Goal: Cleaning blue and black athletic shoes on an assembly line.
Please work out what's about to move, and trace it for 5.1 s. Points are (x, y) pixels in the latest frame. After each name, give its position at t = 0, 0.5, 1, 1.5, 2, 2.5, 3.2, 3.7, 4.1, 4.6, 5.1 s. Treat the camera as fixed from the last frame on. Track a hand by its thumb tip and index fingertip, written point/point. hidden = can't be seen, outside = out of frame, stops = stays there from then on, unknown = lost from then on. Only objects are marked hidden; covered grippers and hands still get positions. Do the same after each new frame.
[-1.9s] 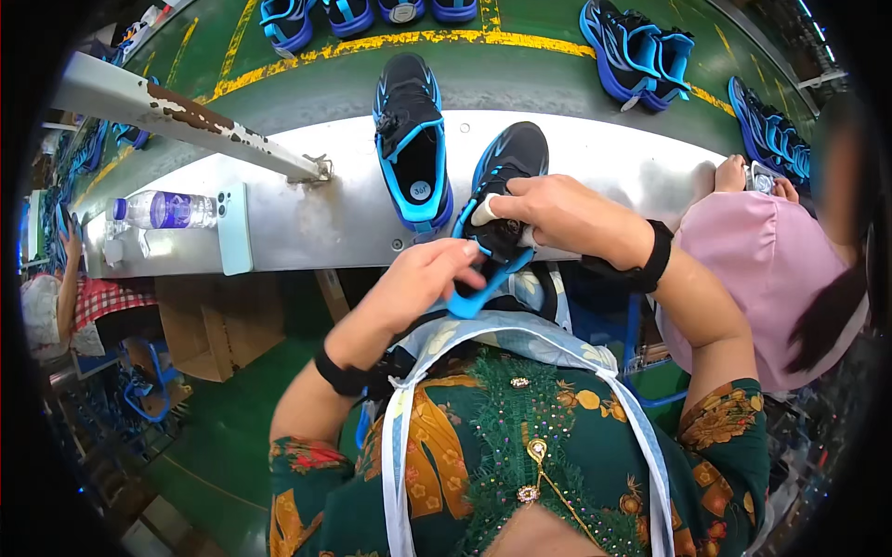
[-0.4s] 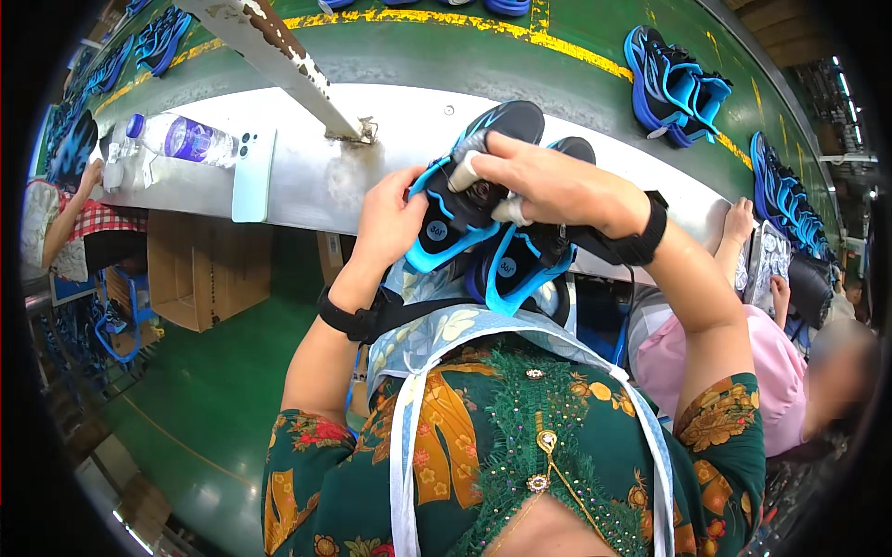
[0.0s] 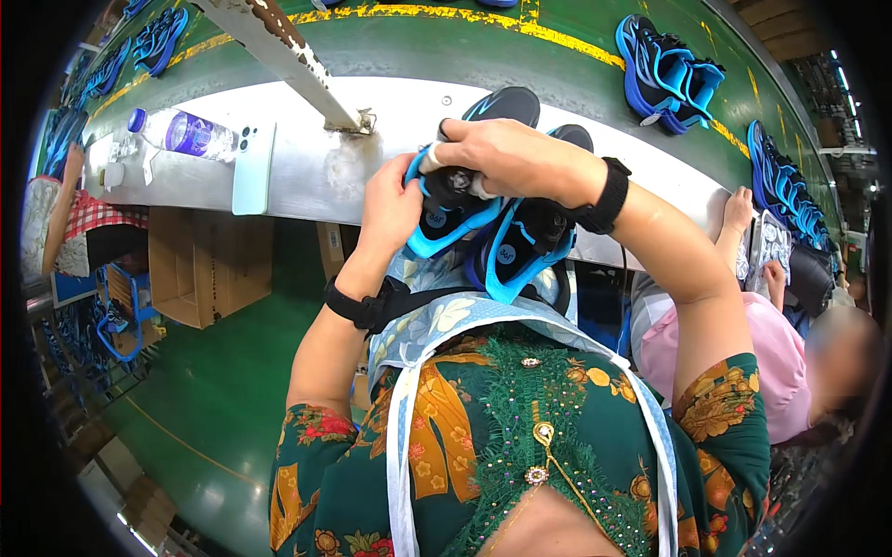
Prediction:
black and blue athletic shoe: (467, 174) (470, 181) (477, 182) (469, 189) (470, 190) (467, 189) (466, 187) (468, 187) (468, 189) (469, 193) (471, 196)
black and blue athletic shoe: (532, 223) (532, 223) (532, 223) (551, 216) (550, 215) (551, 218) (551, 212) (552, 213) (545, 217) stops
left hand: (416, 179)/(419, 158) (454, 199)/(457, 209) (479, 267)/(471, 246) (483, 226)/(491, 205) (477, 221)/(494, 190) (465, 228)/(487, 207) (460, 225)/(482, 202) (471, 230)/(484, 186) (470, 228)/(489, 182) (465, 234)/(493, 194) (473, 223)/(483, 175)
right hand: (480, 185)/(441, 166) (495, 190)/(450, 161) (559, 228)/(539, 192) (552, 237)/(557, 201) (545, 241)/(553, 213) (543, 243)/(563, 226) (538, 228)/(556, 206) (561, 204)/(563, 182) (539, 176)/(535, 158) (545, 192)/(537, 175) (515, 186)/(494, 158)

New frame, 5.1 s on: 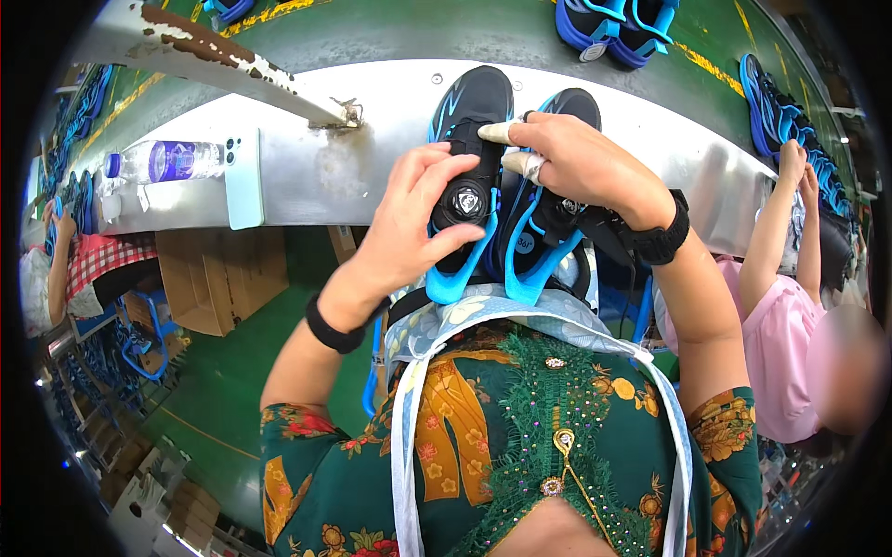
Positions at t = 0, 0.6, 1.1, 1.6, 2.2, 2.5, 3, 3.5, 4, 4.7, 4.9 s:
black and blue athletic shoe: (467, 178) (462, 177) (459, 163) (410, 47) outside stops
black and blue athletic shoe: (551, 198) (551, 198) (557, 198) (513, 70) outside stops
black and blue athletic shoe: (590, 22) (590, 22) (590, 22) (590, 22) outside (530, 3) (507, 113) (507, 113) (507, 113) (506, 133) (510, 132)
black and blue athletic shoe: (643, 31) (643, 31) (643, 31) (643, 31) outside (627, 45) (571, 175) (575, 200) (568, 191) (564, 226) (564, 226)
left hand: (470, 213)/(475, 161) (453, 211)/(492, 167) (468, 279)/(451, 199) (405, 102)/(417, 31) (579, 42)/(581, 29) (543, 46)/(551, 47) (516, 260)/(540, 258) (527, 256)/(535, 256) (553, 243)/(558, 250) (446, 145)/(451, 142) (445, 145)/(444, 139)
right hand: (513, 165)/(488, 135) (535, 151)/(513, 123) (562, 222)/(552, 182) (598, 208)/(589, 184) (618, 45)/(625, 24) (616, 76)/(630, 77) (636, 246)/(623, 220) (590, 217)/(564, 196) (579, 219)/(579, 194) (547, 157)/(510, 128) (550, 154)/(502, 125)

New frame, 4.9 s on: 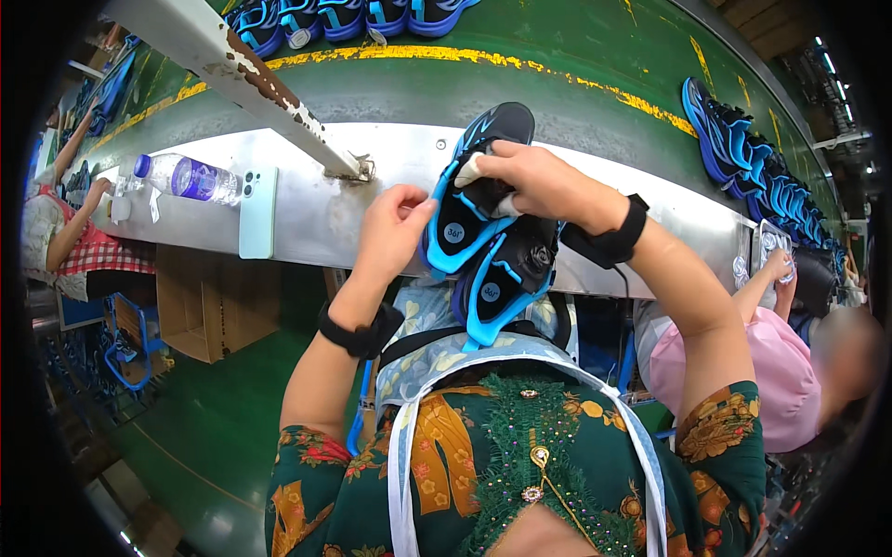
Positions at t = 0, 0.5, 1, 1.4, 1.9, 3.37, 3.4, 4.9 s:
black and blue athletic shoe: (474, 188) (474, 181) (479, 215) (479, 223) stops
black and blue athletic shoe: (513, 265) (513, 265) (535, 260) stops
left hand: (423, 196)/(423, 193) (461, 189)/(474, 209) (492, 293)/(467, 302) (487, 243)/(501, 223) (488, 247)/(503, 219) (483, 250)/(498, 214) (482, 251)/(497, 213) (473, 253)/(504, 217)
right hand: (506, 206)/(466, 181) (483, 194)/(473, 174) (550, 296)/(530, 265) (547, 273)/(555, 250) (530, 298)/(536, 268) (534, 287)/(552, 268) (529, 292)/(546, 269) (540, 293)/(544, 254)

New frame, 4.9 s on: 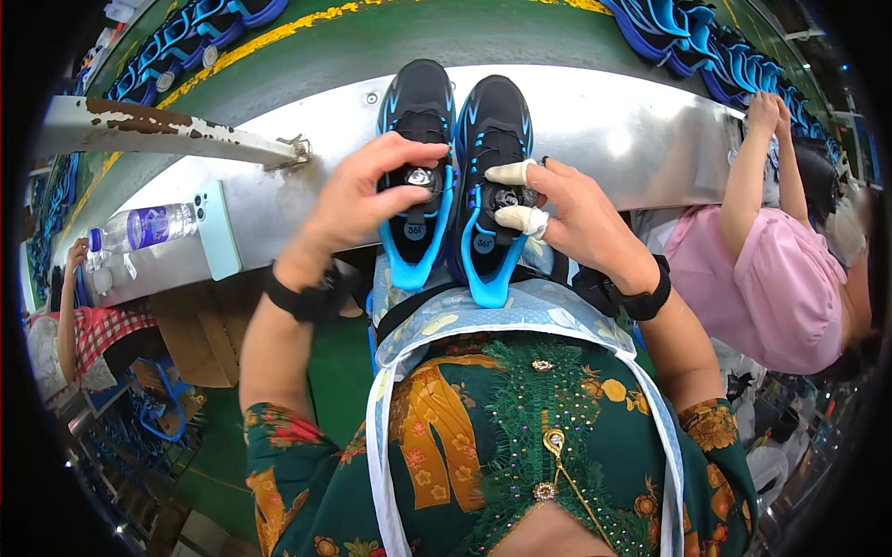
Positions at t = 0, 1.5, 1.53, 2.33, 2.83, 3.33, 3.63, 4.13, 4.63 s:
black and blue athletic shoe: (417, 170) (412, 171) (413, 171) (334, 4) outside stops
black and blue athletic shoe: (493, 188) (489, 184) (491, 184) (395, 4) outside stops
black and blue athletic shoe: (644, 28) (644, 28) (644, 28) (644, 28) (644, 28) outside (591, 21) (444, 126) (444, 126)
black and blue athletic shoe: (683, 40) (683, 40) (683, 40) (683, 40) (683, 40) (689, 15) (663, 63) (557, 194) (557, 217)
left hand: (420, 199)/(442, 151) (407, 202)/(439, 173) (405, 197)/(435, 166) outside (550, 239)/(538, 221) (480, 203)/(489, 173) (491, 183)/(481, 147) (432, 225)/(443, 206) (506, 229)/(505, 232)
right hand: (505, 223)/(499, 178) (499, 224)/(494, 178) (497, 220)/(494, 178) (546, 206)/(536, 179) (545, 265)/(524, 246) (634, 44)/(635, 5) (594, 67)/(599, 46) (619, 234)/(571, 193) (571, 217)/(520, 189)

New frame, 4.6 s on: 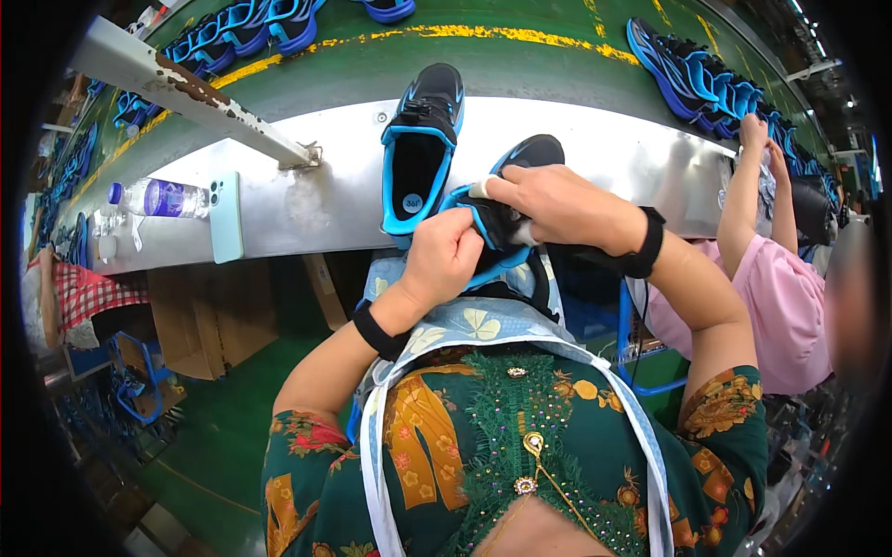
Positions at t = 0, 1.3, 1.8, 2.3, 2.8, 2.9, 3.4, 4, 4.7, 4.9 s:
black and blue athletic shoe: (421, 150) (426, 155) (440, 151) (439, 170) (441, 174) (439, 170) (450, 170) (447, 178) (445, 169) (445, 168)
black and blue athletic shoe: (505, 209) (501, 212) (501, 212) (517, 205) (521, 206) (521, 201) (526, 202) (523, 211) (522, 197) (522, 196)
left hand: (470, 232)/(470, 236) (405, 164)/(398, 161) (439, 184)/(446, 196) (455, 247)/(441, 232) (466, 202)/(473, 175) (467, 199)/(479, 171) (461, 195)/(473, 162) (438, 208)/(460, 175) (443, 187)/(462, 157) (446, 184)/(463, 149)
right hand: (533, 226)/(485, 197) (457, 149)/(395, 114) (460, 170)/(425, 139) (532, 247)/(506, 211) (529, 229)/(525, 201) (535, 220)/(533, 194) (517, 229)/(529, 203) (512, 229)/(533, 210) (523, 219)/(525, 197) (522, 228)/(527, 200)

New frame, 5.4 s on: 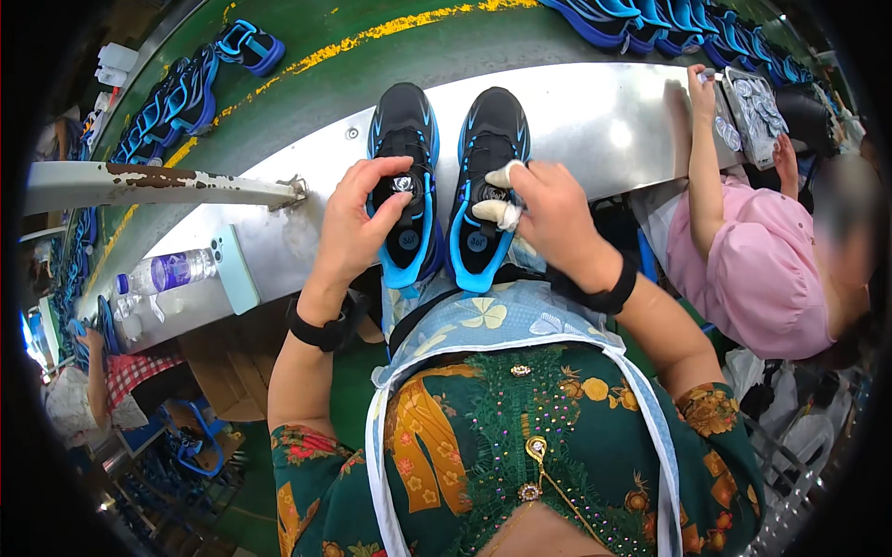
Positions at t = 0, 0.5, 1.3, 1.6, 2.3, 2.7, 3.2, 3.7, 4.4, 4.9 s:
black and blue athletic shoe: (404, 184) (401, 171) (401, 171) (399, 188) (398, 188) (393, 185) (382, 186) (387, 189) (394, 186) (386, 130)
black and blue athletic shoe: (485, 188) (486, 186) (491, 185) (485, 194) (485, 194) (485, 194) (485, 194) (485, 194) (485, 194) (453, 180)
left hand: (403, 200)/(407, 164) (431, 220)/(442, 210) (467, 229)/(475, 228) (407, 197)/(405, 153) (406, 210)/(415, 158) (404, 211)/(423, 162) (367, 226)/(381, 214) (388, 208)/(414, 215) (394, 220)/(419, 209) (394, 193)/(411, 132)
right hand: (487, 210)/(500, 186) (498, 208)/(490, 172) (510, 199)/(504, 174) (471, 160)/(440, 132) (453, 166)/(416, 142) (449, 168)/(419, 146) (409, 182)/(391, 160) (400, 196)/(390, 172) (421, 196)/(402, 173) (520, 177)/(502, 146)

